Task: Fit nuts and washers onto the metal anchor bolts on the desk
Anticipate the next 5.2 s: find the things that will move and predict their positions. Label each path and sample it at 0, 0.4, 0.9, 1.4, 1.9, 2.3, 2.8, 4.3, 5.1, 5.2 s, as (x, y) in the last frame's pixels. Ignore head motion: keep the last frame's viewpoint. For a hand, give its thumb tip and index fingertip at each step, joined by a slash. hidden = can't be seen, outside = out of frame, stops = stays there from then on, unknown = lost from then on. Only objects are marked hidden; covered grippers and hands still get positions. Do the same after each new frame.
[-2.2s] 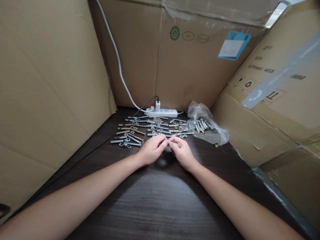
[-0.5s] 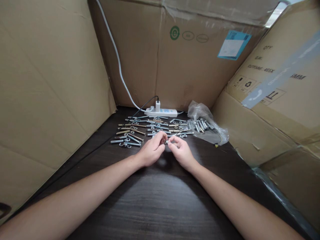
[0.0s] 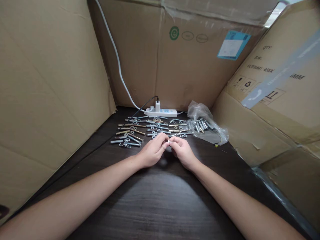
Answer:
silver anchor bolt with sleeve and nut: (170, 142) (170, 142) (173, 144) (173, 144) (172, 144) (172, 147) (170, 145) (214, 128) (208, 124) (208, 124)
left hand: (169, 143)/(168, 145) (169, 143)/(169, 146) (168, 142)/(168, 143) (167, 141)/(166, 143) (166, 139)/(167, 145) (166, 138)/(164, 146) (168, 141)/(163, 149) (142, 138)/(143, 141) (115, 145)/(124, 140) (115, 145)/(124, 141)
right hand: (169, 143)/(170, 146) (169, 143)/(172, 147) (171, 139)/(171, 146) (171, 139)/(170, 147) (172, 139)/(171, 149) (174, 138)/(168, 149) (169, 140)/(169, 149) (213, 127)/(214, 127) (211, 126)/(209, 123) (209, 126)/(208, 123)

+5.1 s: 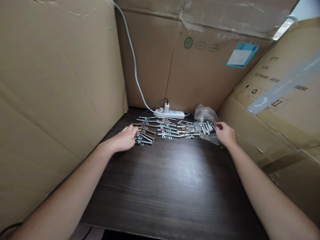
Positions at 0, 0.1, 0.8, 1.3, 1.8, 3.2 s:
silver threaded bolt: (146, 142) (146, 142) (145, 142) (148, 146) (162, 149) hidden
silver anchor sleeve: hidden hidden hidden (136, 148) (155, 152) (175, 150)
silver flat washer: (142, 144) (142, 144) (142, 144) (137, 152) (158, 155) (176, 159)
silver hex nut: hidden hidden hidden (143, 146) (160, 152) hidden
left hand: (130, 141)/(137, 137) (129, 141)/(137, 137) (132, 143)/(133, 143) (134, 152)/(135, 149) (156, 153)/(155, 154) (176, 152)/(176, 152)
right hand: (217, 128)/(215, 125) (215, 128)/(214, 126) (151, 144)/(150, 143) (154, 148)/(154, 147) (167, 152)/(167, 152) (185, 153)/(181, 151)

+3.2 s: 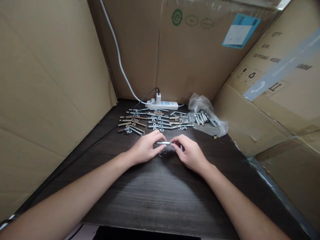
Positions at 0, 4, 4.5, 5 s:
left hand: (165, 145)/(166, 145) (160, 157)/(162, 155) (160, 157)/(163, 155) (164, 150)/(162, 153)

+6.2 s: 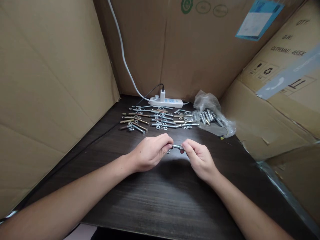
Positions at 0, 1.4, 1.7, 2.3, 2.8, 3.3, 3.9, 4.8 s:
silver anchor sleeve: (172, 146) (184, 151) (187, 147) (188, 145) (188, 146) stops
silver flat washer: (169, 151) (169, 151) (169, 151) (169, 151) (171, 149) (173, 147) (176, 147) hidden
left hand: (170, 146)/(171, 149) (171, 151)/(173, 150) (167, 150)/(169, 145) (167, 153)/(165, 153) (169, 148)/(167, 149) (170, 144)/(171, 145) (172, 149)/(173, 147) (166, 147)/(169, 145)
right hand: (183, 144)/(183, 155) (176, 151)/(173, 153) (178, 148)/(177, 148) (179, 147)/(179, 146) (178, 147)/(178, 146) (176, 148)/(176, 150) (176, 147)/(175, 150) (176, 149)/(176, 147)

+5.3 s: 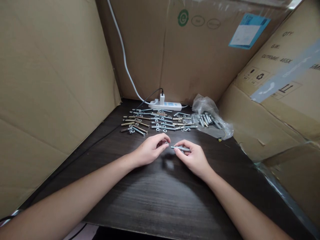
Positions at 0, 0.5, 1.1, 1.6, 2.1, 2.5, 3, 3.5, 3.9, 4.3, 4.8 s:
silver hex nut: (167, 143) (169, 145) (169, 146) (172, 147) stops
left hand: (168, 145)/(170, 145) (170, 147)/(172, 146) (168, 149)/(173, 146) (171, 150)/(173, 146) (171, 151)/(172, 148) (171, 152)/(175, 148) (170, 151)/(173, 147) (172, 149)/(170, 149) (170, 151)/(172, 146) (170, 152)/(173, 149) (172, 150)/(170, 150)

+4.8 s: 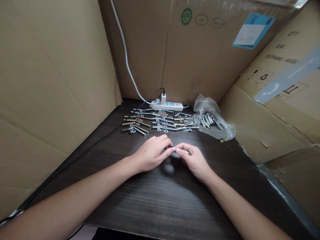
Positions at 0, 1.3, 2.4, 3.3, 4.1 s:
left hand: (174, 151)/(172, 151) (171, 152)/(175, 147) (171, 153)/(176, 146) (169, 151)/(177, 147) (173, 152)/(175, 149)

